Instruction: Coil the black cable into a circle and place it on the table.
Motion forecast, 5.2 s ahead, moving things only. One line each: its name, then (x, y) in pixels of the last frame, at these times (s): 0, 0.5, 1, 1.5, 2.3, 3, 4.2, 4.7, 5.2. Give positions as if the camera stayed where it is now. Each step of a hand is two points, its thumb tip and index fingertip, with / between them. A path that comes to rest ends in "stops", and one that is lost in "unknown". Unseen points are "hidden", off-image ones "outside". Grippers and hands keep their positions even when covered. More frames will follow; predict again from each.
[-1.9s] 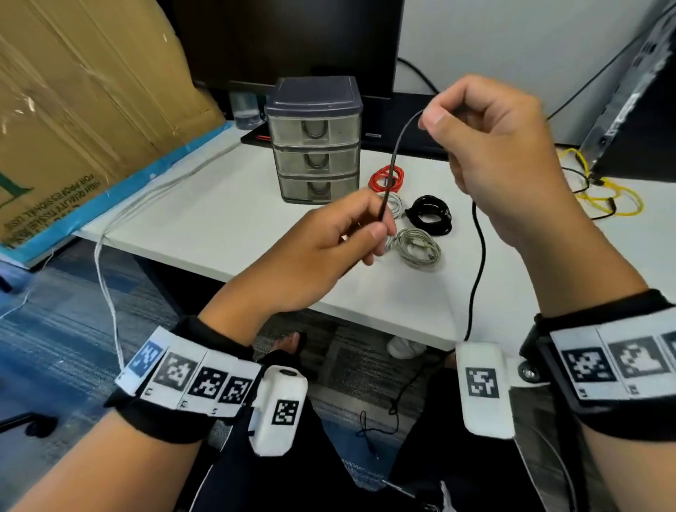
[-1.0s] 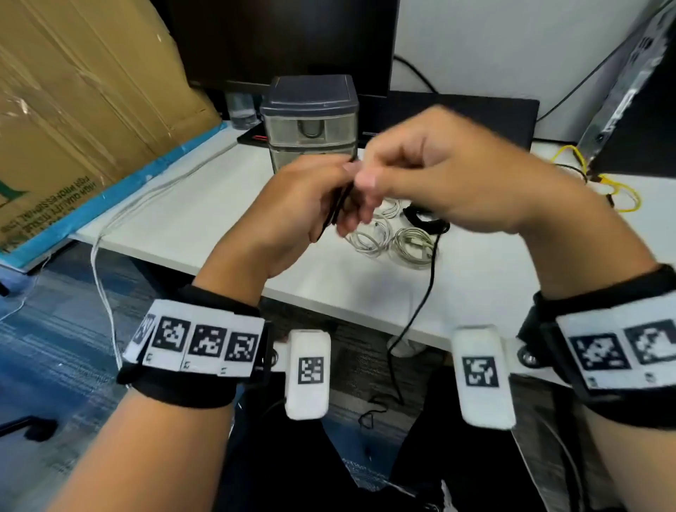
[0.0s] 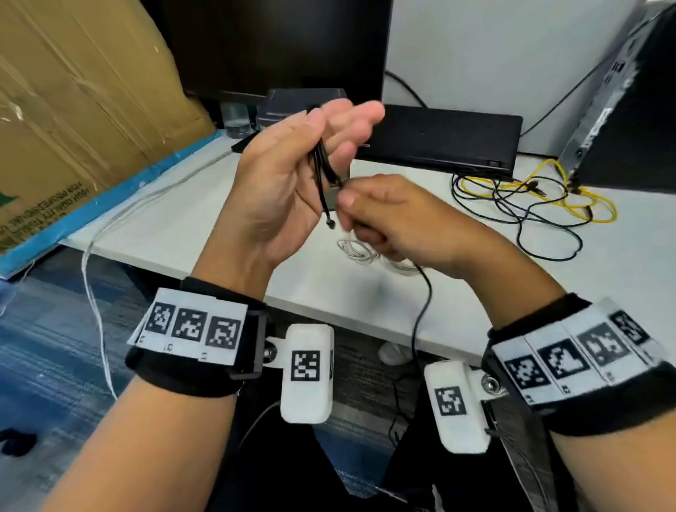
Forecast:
black USB cable: (322, 169) (346, 164) (358, 173) (334, 190) (313, 145) (327, 199) (350, 260) (343, 228) (336, 228)
left hand: (318, 122)/(347, 114) (322, 119)/(378, 127) (353, 137)/(389, 193) (346, 158)/(351, 197) (311, 101)/(362, 147) (320, 160)/(341, 203) (346, 221)/(354, 220) (332, 200)/(341, 201) (328, 200)/(332, 201)
right hand: (344, 196)/(355, 230) (371, 167)/(370, 196) (380, 131)/(399, 164) (347, 170)/(373, 199) (364, 75)/(383, 112) (319, 161)/(337, 170) (343, 215)/(363, 247) (380, 217)/(362, 212) (365, 184)/(348, 179)

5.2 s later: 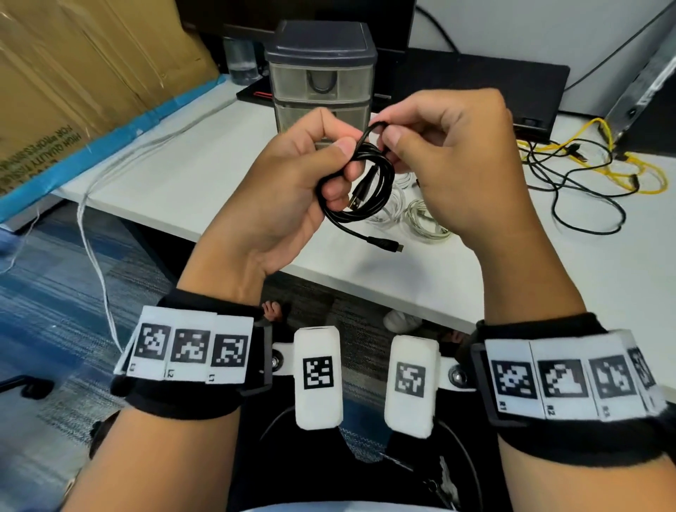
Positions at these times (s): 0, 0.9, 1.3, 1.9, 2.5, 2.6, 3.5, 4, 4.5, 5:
black USB cable: (357, 185) (361, 191) (354, 174) (352, 168) (346, 152) (344, 147) (354, 162) (376, 213) (365, 201) (376, 181)
left hand: (351, 150)/(355, 151) (353, 141)/(369, 142) (339, 131)/(354, 138) (336, 122)/(346, 134) (326, 103)/(334, 118) (327, 99)/(333, 118) (332, 117)/(354, 116) (368, 200)/(375, 190) (364, 195)/(363, 181) (377, 170)/(358, 143)
right hand: (394, 133)/(374, 126) (380, 148)/(367, 155) (355, 184)/(353, 191) (385, 211)/(380, 222) (386, 163)/(395, 174) (386, 163)/(396, 174) (350, 153)/(352, 124) (375, 210)/(386, 153) (368, 201)/(372, 156) (381, 174)/(392, 148)

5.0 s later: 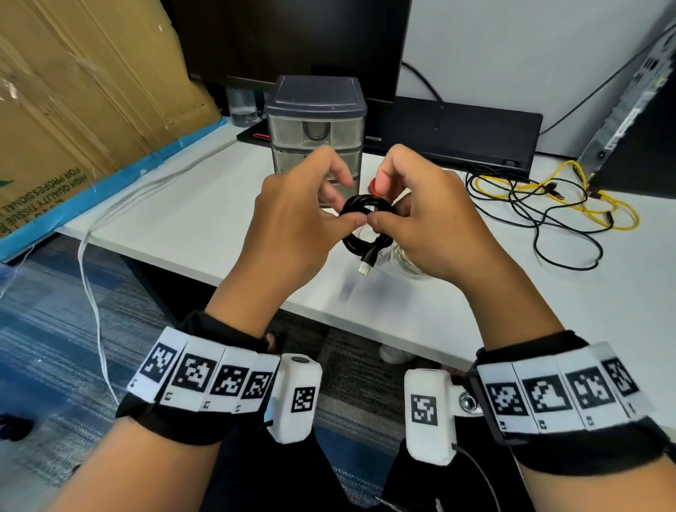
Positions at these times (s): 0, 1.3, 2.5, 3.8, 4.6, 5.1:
black USB cable: (367, 225) (417, 150) (429, 195) hidden (430, 194) (430, 194)
black USB cable: (541, 220) (541, 220) (541, 220) (630, 185) outside outside
left hand: (367, 214)/(349, 191) (405, 136)/(394, 123) (425, 186)/(414, 180) (526, 211)/(529, 205) (562, 3)/(559, 48) outside
right hand: (371, 217)/(380, 196) (436, 154)/(436, 143) (444, 194)/(442, 194) (575, 191)/(586, 194) outside (561, 196)/(565, 210)

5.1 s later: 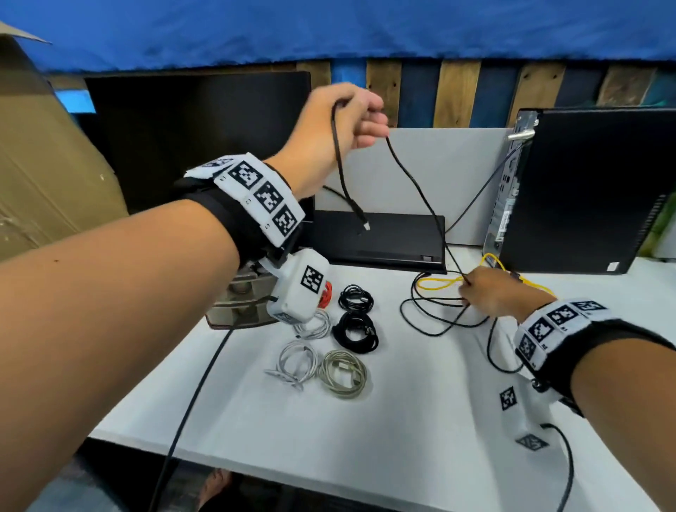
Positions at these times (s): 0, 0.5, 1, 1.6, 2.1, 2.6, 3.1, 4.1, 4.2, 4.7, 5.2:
black USB cable: (407, 174) (375, 194) (375, 203) (362, 148) (322, 189) hidden hidden (161, 468) (169, 463) (160, 502) hidden
left hand: (360, 104)/(377, 112) (354, 184)/(368, 162) (402, 171)/(401, 183) (292, 87)/(306, 115) (276, 82)/(293, 108) (297, 122)/(319, 149) (246, 203)/(267, 234) (240, 332)/(251, 355) (244, 334)/(252, 357) (245, 333)/(255, 353) (221, 312)/(231, 344)
right hand: (466, 290)/(474, 302) (485, 182)/(479, 179) (410, 133)/(416, 150) (452, 220)/(465, 241) (484, 197)/(473, 184) (360, 75)/(339, 69) (268, 186)/(244, 195) (378, 370)/(378, 355) (390, 373)/(389, 367) (374, 342)/(378, 347) (330, 325)/(322, 337)

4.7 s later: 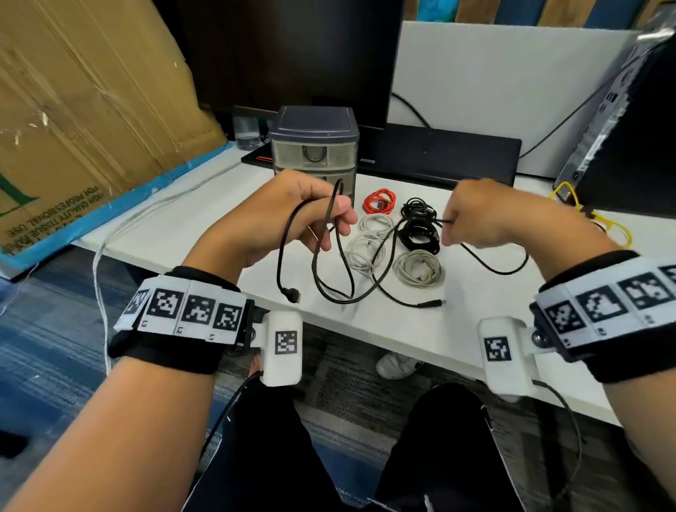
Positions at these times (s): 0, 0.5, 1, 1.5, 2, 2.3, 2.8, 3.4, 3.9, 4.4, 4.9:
black USB cable: (343, 264) (352, 239) (329, 306) (301, 288) (323, 236) (313, 243) (317, 253) (316, 248) (315, 246) (302, 228) (295, 221)
left hand: (345, 203)/(351, 223) (344, 166)/(354, 193) (322, 271)/(326, 277) (289, 237)/(327, 246) (304, 239)/(323, 263) (282, 203)/(322, 199) (317, 221)/(340, 263) (317, 217)/(341, 224) (319, 203)/(341, 210) (301, 188)/(331, 190) (293, 184)/(333, 187)
right hand: (449, 237)/(453, 242) (447, 186)/(450, 186) (364, 294)/(356, 310) (362, 295)/(341, 295) (340, 230)/(342, 252) (326, 262)/(329, 292) (345, 224)/(349, 252) (334, 270)/(340, 294) (326, 274)/(340, 303) (332, 253)/(339, 281) (333, 234)/(347, 264)

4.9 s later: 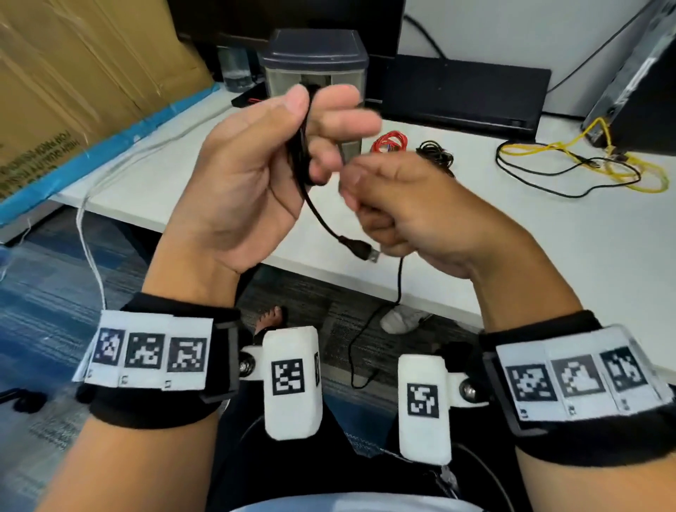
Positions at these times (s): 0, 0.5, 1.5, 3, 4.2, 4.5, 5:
black USB cable: (300, 156) (304, 149) (320, 172) (341, 198) (356, 183) (356, 187) (348, 174)
left hand: (296, 107)/(345, 112) (306, 106)/(351, 131) (329, 136)/(346, 164) (330, 160)/(345, 160) (344, 147)/(348, 150) (348, 149)/(351, 155) (330, 143)/(346, 128)
right hand: (346, 172)/(363, 207) (358, 128)/(361, 174) (323, 214)/(327, 243) (346, 145)/(377, 187) (399, 121)/(384, 127) (399, 112)/(381, 121) (385, 153)/(353, 162)

